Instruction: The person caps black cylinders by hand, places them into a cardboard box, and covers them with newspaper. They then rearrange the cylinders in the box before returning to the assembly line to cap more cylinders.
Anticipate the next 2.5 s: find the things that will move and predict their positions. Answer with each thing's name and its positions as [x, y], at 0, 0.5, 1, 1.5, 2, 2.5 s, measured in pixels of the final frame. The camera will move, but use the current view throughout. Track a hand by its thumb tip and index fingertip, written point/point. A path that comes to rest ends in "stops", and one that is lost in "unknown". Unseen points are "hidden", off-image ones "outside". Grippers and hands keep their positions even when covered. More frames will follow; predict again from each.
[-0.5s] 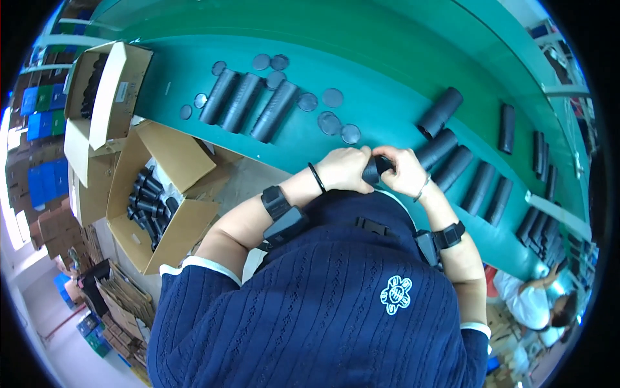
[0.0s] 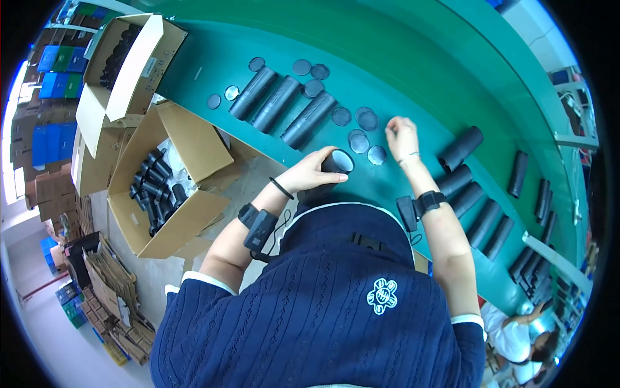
black cylinder tube: [332, 167] [349, 171] [403, 183] [412, 197] stops
round black cap: [359, 143] [379, 150] [432, 183] [423, 197] stops
left hand: [346, 181]/[343, 155] [368, 171]/[376, 152] [409, 205]/[418, 170] [410, 220]/[419, 185] [416, 214]/[420, 187] [418, 212]/[420, 189]
right hand: [384, 131]/[387, 130] [382, 156]/[384, 149] [426, 198]/[434, 168] [416, 211]/[425, 184] stops

